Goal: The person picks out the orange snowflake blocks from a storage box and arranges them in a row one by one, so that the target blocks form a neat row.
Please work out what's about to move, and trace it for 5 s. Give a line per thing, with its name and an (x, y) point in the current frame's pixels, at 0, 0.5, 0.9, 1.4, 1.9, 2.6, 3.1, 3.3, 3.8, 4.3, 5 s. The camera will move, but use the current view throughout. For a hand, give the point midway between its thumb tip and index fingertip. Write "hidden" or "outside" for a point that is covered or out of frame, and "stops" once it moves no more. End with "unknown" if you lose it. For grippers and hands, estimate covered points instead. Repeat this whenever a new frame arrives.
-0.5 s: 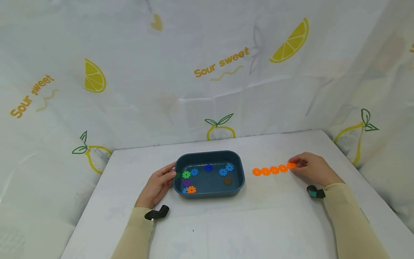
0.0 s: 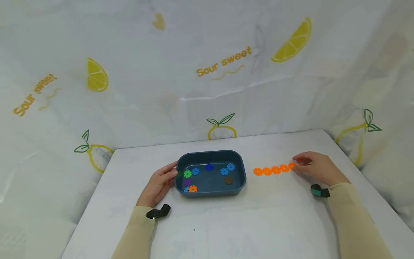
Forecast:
orange snowflake block: (193, 189) (193, 189) (193, 189) (193, 189) (192, 189) (191, 184) (193, 177) (195, 174) (212, 164) (255, 158) (296, 161)
right hand: (299, 164) (249, 152) (212, 165) (196, 185) (194, 189) (194, 185) (195, 178) (197, 176) (215, 166) (261, 160) (301, 163)

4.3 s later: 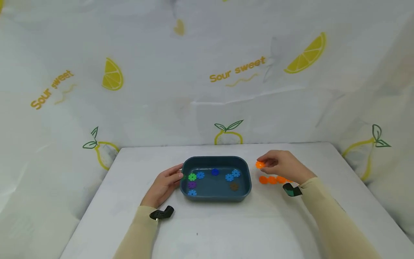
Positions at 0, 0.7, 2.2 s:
orange snowflake block: (260, 165) (300, 170) (307, 174)
right hand: (266, 167) (305, 173) (313, 177)

